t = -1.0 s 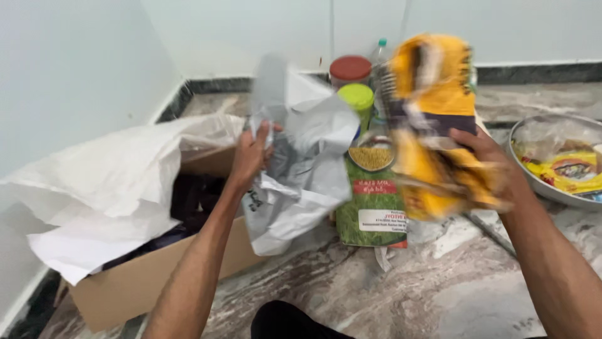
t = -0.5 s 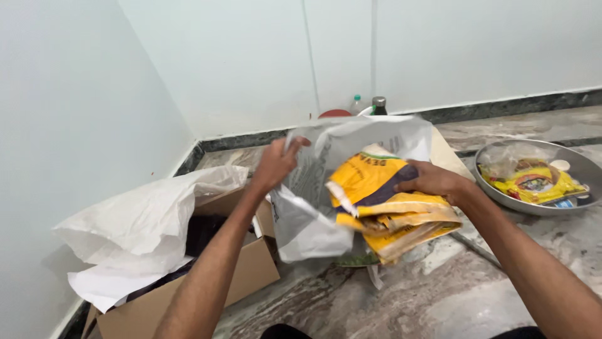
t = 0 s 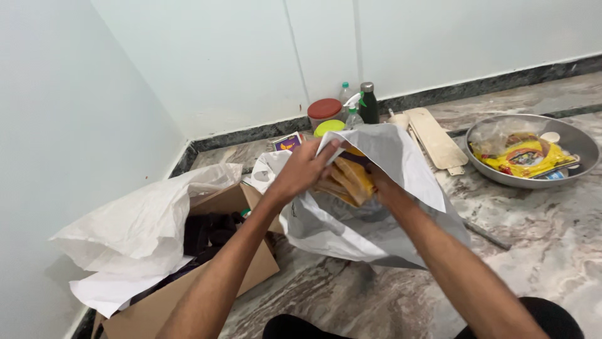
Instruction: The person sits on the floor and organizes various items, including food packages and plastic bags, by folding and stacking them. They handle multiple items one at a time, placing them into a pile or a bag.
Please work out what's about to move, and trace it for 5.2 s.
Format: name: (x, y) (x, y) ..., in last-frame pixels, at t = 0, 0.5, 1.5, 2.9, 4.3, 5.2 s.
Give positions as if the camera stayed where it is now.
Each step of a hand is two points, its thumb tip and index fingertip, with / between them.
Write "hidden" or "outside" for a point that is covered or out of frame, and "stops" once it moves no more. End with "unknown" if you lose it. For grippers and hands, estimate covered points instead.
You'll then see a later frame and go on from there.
grey printed plastic bag: (376, 207) (307, 217) (436, 168) (403, 170) (388, 194) (388, 194)
folded yellow and purple sack: (346, 177) (309, 191) (416, 150) (404, 182) stops
folded green and yellow sack bundle: (362, 196) (362, 196) (362, 196) (331, 189) (301, 190) (458, 150)
left hand: (338, 144)/(341, 152) (313, 150)/(315, 149) (403, 122)/(411, 101) (314, 195)/(314, 197) (284, 191)/(287, 189) (360, 181)/(351, 160)
right hand: (361, 165)/(357, 163) (317, 212)/(339, 185) (429, 157)/(470, 144) (365, 182)/(368, 169) (343, 186)/(348, 183) (457, 158)/(442, 159)

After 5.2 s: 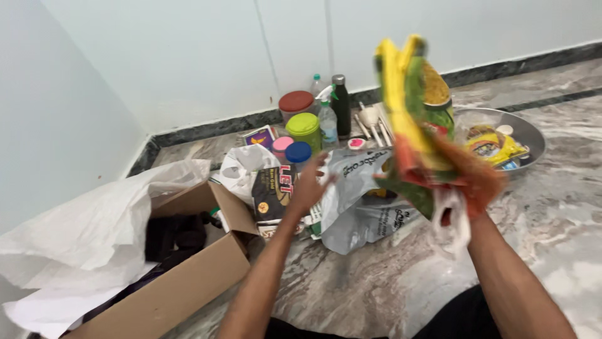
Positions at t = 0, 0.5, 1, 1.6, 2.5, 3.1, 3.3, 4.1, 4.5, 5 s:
grey printed plastic bag: (362, 198) (396, 168) (386, 185) (406, 182) (396, 160) (386, 162) (382, 166) (391, 170) stops
folded yellow and purple sack: (378, 193) (379, 155) hidden hidden hidden hidden hidden hidden hidden hidden
folded green and yellow sack bundle: (428, 141) (372, 246) (390, 201) (389, 192) (405, 182) (415, 177) (410, 171) (393, 157) stops
folded black Bullet sack: (276, 195) (276, 195) (276, 195) (276, 195) (276, 195) (276, 195) (276, 195) (283, 200) (288, 187) (292, 176)
left hand: (334, 174)/(325, 153) (351, 149)/(348, 139) (348, 154)/(348, 138) (376, 155)/(366, 152) (385, 164)/(391, 155) (374, 160)/(371, 154) (369, 164)/(365, 157) (275, 204)/(261, 205) (273, 196)/(276, 194) (279, 174)/(274, 165)
right hand: (427, 150)/(412, 151) (391, 234)/(384, 238) (424, 203)/(411, 198) (412, 189)/(402, 180) (398, 169)/(398, 168) (382, 174)/(381, 172) (375, 178)/(377, 173) (321, 237)/(321, 215) (326, 205)/(322, 200) (296, 179)/(298, 172)

